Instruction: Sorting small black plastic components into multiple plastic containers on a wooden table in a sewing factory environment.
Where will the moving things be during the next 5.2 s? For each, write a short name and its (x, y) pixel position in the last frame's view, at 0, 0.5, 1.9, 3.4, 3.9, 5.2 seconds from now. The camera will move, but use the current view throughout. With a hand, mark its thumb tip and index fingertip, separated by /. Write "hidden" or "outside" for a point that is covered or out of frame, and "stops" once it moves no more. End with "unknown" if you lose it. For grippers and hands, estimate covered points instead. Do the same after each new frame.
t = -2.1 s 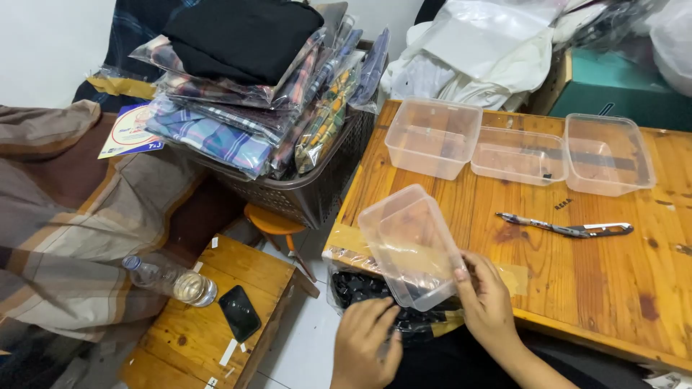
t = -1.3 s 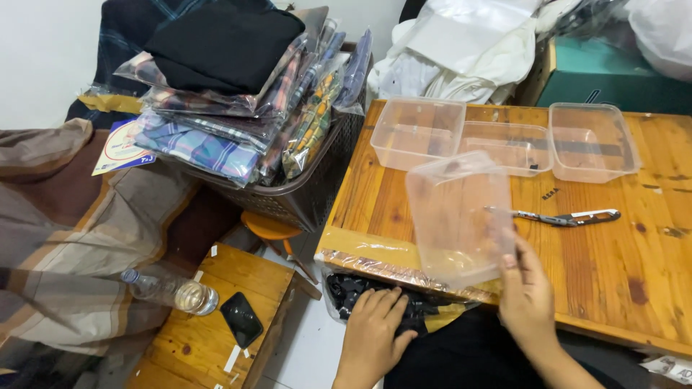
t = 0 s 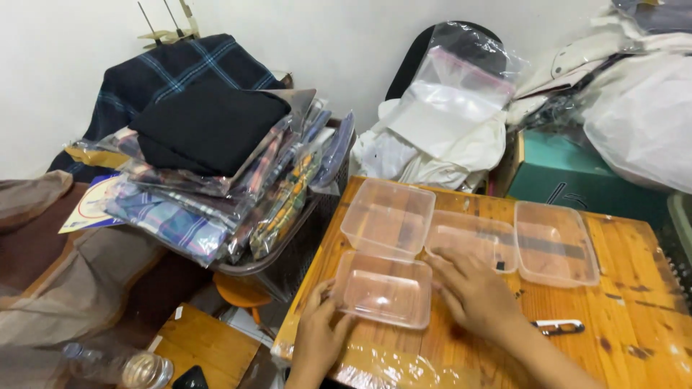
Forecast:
clear shallow plastic container: (383, 290) (372, 270) (380, 249) (380, 260) (378, 261) (372, 255)
clear shallow plastic container: (555, 244) (555, 244) (574, 243) (471, 275) (471, 279) (467, 272)
clear plastic container with a black piece: (471, 240) (471, 240) (471, 240) (464, 221) stops
left hand: (352, 315)/(342, 314) (339, 287)/(335, 282) (380, 268)/(366, 239) (379, 239)/(402, 227) (379, 240)/(403, 227) (409, 343)/(402, 333)
right hand: (438, 284)/(427, 258) (421, 244)/(412, 224) (567, 281)/(552, 260) (477, 259)/(473, 238) (476, 249)/(471, 245) (547, 366)/(553, 366)

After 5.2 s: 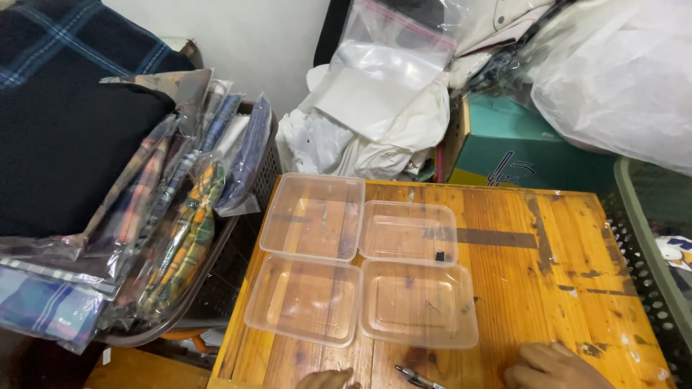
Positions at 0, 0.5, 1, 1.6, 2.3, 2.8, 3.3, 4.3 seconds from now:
bunch of pens: (419, 379) (445, 384) (534, 304) (551, 292) (548, 298) stops
right hand: outside/(515, 385) (500, 376)/(503, 377) (521, 319)/(542, 309) (544, 297)/(558, 291) (595, 329)/(586, 324) outside outside outside

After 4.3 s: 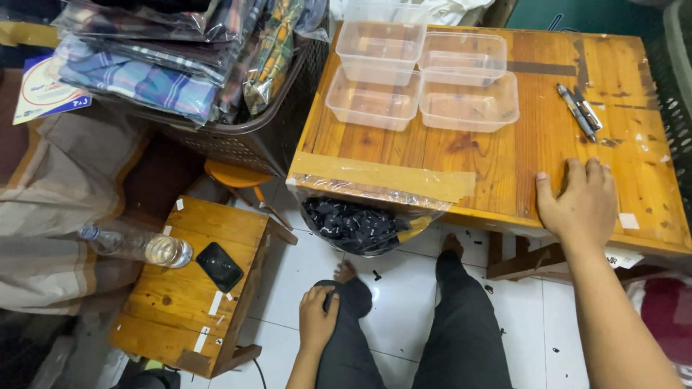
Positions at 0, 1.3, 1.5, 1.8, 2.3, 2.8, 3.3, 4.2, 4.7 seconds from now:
left hand: (336, 296)/(335, 288) (345, 283)/(345, 279) (338, 285)/(339, 282) (338, 285)/(339, 281) (317, 284)/(323, 280) (323, 287)/(329, 284) (287, 245)/(289, 236) (288, 166)/(291, 154) (290, 166)/(290, 154)

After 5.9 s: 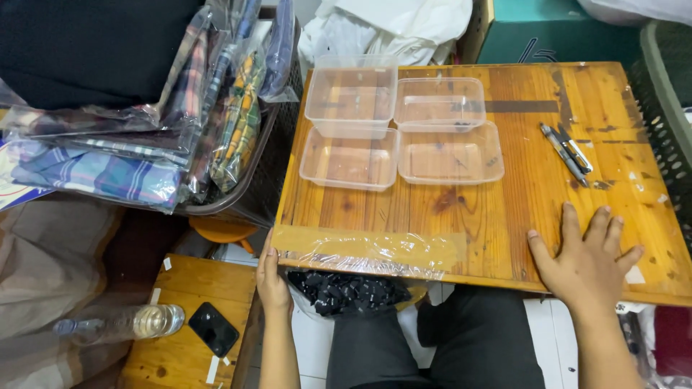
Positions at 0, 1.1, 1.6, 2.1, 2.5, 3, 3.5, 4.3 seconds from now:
small black tag: hidden hidden hidden hidden hidden hidden (346, 297) (358, 269)
left hand: (270, 249)/(272, 230) (269, 255)/(271, 239) (267, 264)/(269, 246) (266, 261)/(272, 243) (268, 265)/(270, 245) (266, 260)/(270, 242) (267, 261)/(265, 245) (344, 259)/(341, 257)

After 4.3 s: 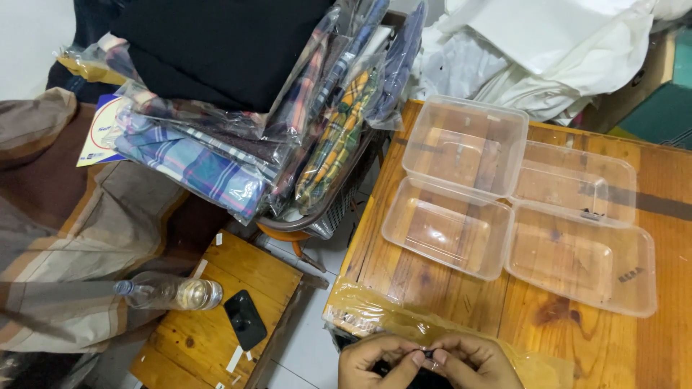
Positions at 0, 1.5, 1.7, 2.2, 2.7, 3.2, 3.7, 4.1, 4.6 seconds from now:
small black tag: (427, 353) (445, 240) (444, 246) stops
small black tag: hidden hidden hidden hidden hidden outside (438, 360) (453, 238) (445, 243)
left hand: (421, 350)/(419, 346) (401, 373)/(407, 378) (387, 364)/(392, 358) (384, 384)/(380, 369) (388, 383)/(386, 370) (416, 379)/(414, 384) (425, 379)/(433, 360) (405, 374)/(395, 375) (397, 377)/(391, 371)
right hand: (435, 355)/(427, 353) (462, 231)/(474, 233) (463, 259)/(464, 261) outside/(410, 370) outside/(416, 388) outside (428, 333)/(428, 333) (453, 254)/(453, 242) (466, 347)/(456, 347)

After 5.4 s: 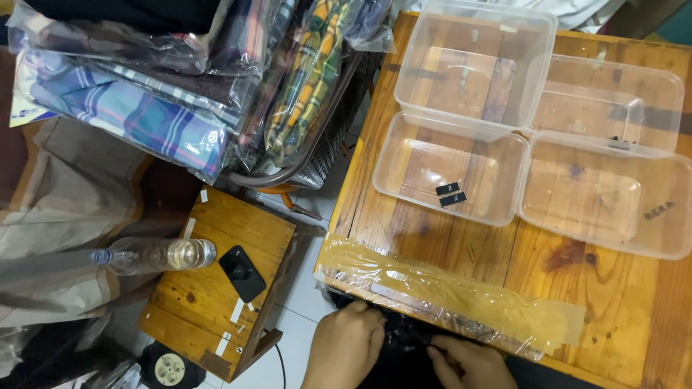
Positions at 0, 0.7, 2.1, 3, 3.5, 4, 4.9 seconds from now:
small black tag: hidden (431, 347) (463, 192) stops
small black tag: hidden hidden hidden hidden (430, 339) (432, 352) (462, 193)
left hand: (378, 324)/(374, 335) (428, 351)/(428, 354) (398, 328)/(387, 338) (417, 358)/(400, 339) (420, 358)/(410, 361) (424, 340)/(427, 343) (412, 339)/(400, 326)
right hand: (431, 353)/(429, 344) (436, 352)/(434, 346) (462, 181)/(469, 177) (430, 343)/(440, 337) (436, 344)/(430, 337) unknown

